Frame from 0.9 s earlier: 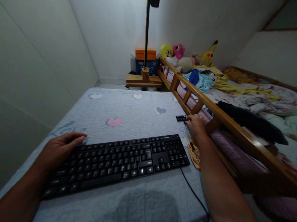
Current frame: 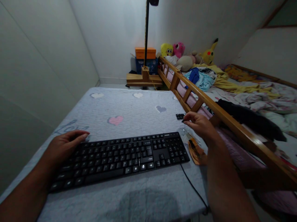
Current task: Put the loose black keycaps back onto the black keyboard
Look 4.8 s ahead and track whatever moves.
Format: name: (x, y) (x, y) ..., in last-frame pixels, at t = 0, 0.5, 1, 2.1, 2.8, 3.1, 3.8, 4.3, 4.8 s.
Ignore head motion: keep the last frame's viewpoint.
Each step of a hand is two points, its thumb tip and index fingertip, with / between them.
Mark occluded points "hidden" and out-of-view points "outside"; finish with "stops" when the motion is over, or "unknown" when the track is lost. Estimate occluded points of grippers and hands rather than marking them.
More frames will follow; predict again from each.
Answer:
small black keycap: (183, 121) (180, 143) (177, 147) (178, 146) (178, 146) (178, 146) (176, 146) (175, 146) (174, 147)
right hand: (185, 123)/(184, 122) (184, 145)/(181, 145) (181, 147)/(177, 149) (180, 147)/(179, 149) (180, 148)/(179, 149) (180, 148)/(179, 149) (177, 147)/(176, 148) (177, 147)/(174, 149) (177, 149)/(174, 149)

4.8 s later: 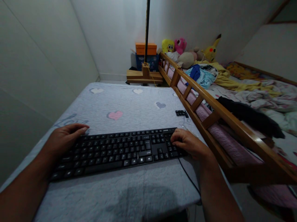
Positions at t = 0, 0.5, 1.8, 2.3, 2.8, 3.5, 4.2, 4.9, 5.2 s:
right hand: (175, 143)/(173, 144) (175, 144)/(174, 144) (175, 144)/(172, 144) (175, 145)/(172, 144) (176, 142)/(174, 143) (180, 128)/(180, 131) (190, 113)/(187, 114) (186, 115)/(186, 114) (189, 116)/(188, 114)

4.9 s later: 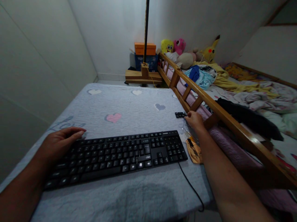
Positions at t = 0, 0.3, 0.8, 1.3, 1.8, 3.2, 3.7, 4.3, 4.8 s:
long black keycap: (186, 117) (188, 116) (182, 139) (181, 141) (180, 142) stops
right hand: (186, 117)/(186, 116) (189, 118)/(188, 116) (182, 142)/(178, 138) (182, 143)/(179, 141) (181, 143)/(179, 140) (182, 141)/(178, 140) (181, 141)/(177, 141) (182, 141)/(176, 140) (183, 145)/(177, 140)

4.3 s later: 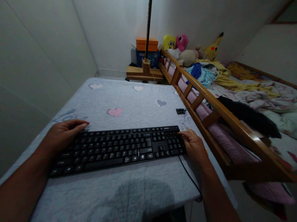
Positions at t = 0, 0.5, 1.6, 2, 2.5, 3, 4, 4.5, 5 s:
right hand: (183, 136)/(177, 135) (183, 139)/(178, 135) (183, 138)/(179, 136) (182, 137)/(177, 136) (182, 136)/(177, 135) (182, 136)/(176, 135) (183, 141)/(179, 135) (181, 140)/(178, 135) (180, 141)/(177, 136)

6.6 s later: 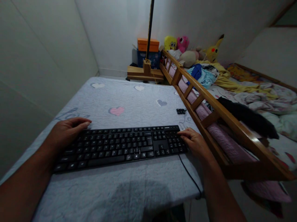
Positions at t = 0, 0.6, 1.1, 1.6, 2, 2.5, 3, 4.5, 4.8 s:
small black keycap: (184, 112) (184, 112) (184, 112) (184, 112) (184, 112) (184, 112) (184, 112) (176, 135) (175, 134)
right hand: (182, 136)/(177, 135) (182, 137)/(182, 139) (182, 138)/(182, 140) (182, 137)/(180, 138) (187, 131)/(185, 132) (188, 115)/(186, 114) (184, 113)/(184, 112) (178, 135)/(175, 137) (177, 134)/(175, 137)

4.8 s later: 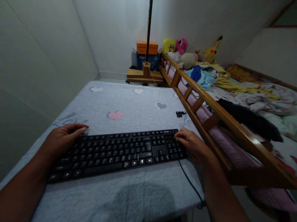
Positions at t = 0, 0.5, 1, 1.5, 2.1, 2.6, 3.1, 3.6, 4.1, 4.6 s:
small black keycap: (181, 115) (181, 115) (181, 115) (181, 115) (181, 115) (180, 115) (181, 115) (179, 122) (172, 140) (172, 140)
right hand: (177, 138)/(175, 142) (176, 138)/(175, 141) (177, 140)/(175, 141) (176, 139)/(176, 139) (179, 134)/(179, 135) (183, 116)/(180, 114) (181, 117)/(179, 116) (180, 124)/(178, 122) (175, 142)/(171, 141) (175, 142)/(171, 142)

